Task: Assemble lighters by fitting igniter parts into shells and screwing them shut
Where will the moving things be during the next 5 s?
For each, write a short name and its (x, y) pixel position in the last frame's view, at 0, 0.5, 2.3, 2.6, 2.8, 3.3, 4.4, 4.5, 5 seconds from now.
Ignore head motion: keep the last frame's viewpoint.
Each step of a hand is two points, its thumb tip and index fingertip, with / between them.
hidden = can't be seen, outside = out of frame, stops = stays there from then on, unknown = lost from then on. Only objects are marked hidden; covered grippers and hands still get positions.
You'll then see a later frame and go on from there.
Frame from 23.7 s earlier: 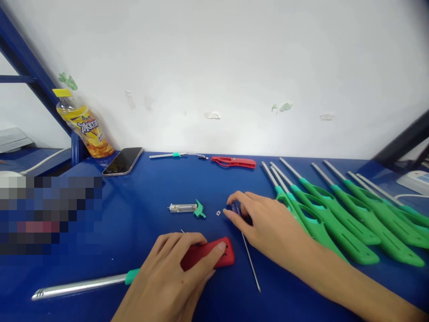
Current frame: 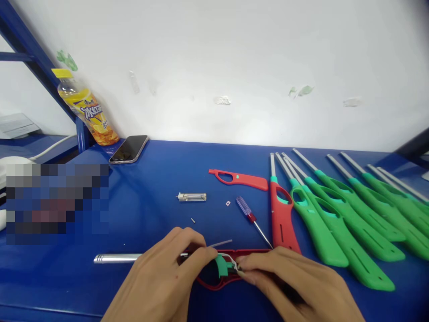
metal nozzle with wired igniter: (176, 257) (178, 257) (179, 258) (180, 258) (176, 259) (158, 263) (154, 273) stops
clear fuel tank: (192, 197) (192, 197) (192, 197) (192, 197) (192, 197) (192, 197) (215, 179) (226, 168) (231, 168)
left hand: (184, 261)/(218, 256) (210, 268)/(218, 262) (155, 262)/(179, 258) (165, 261)/(183, 262) (180, 240)/(191, 235) (182, 227)/(198, 219) (185, 222)/(203, 221) (195, 220)/(213, 220) (212, 222)/(224, 212)

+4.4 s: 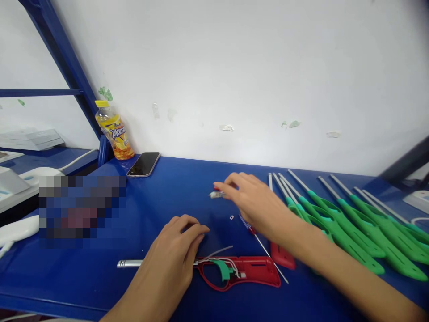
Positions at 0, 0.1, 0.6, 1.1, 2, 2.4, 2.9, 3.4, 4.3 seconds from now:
clear fuel tank: (223, 194) (232, 185) (236, 186) (233, 193) (222, 220) (221, 219) (219, 223) (219, 223) (213, 238)
small white plastic clip: (232, 217) (232, 217) hidden hidden (206, 219) (207, 221) (207, 223) (208, 223) (204, 236)
left hand: (197, 231)/(211, 232) (204, 230)/(220, 231) (219, 233)/(229, 225) (217, 225)/(216, 224) (198, 222)/(204, 226) (198, 223)/(204, 227) (198, 224)/(204, 229) (199, 224)/(205, 230) (186, 235)/(183, 266)
right hand: (239, 196)/(217, 189) (240, 186)/(227, 184) (246, 186)/(230, 184) (233, 192)/(227, 193) (225, 221)/(210, 225) (225, 221)/(210, 225) (223, 225)/(209, 232) (224, 227)/(208, 230) (219, 242)/(211, 258)

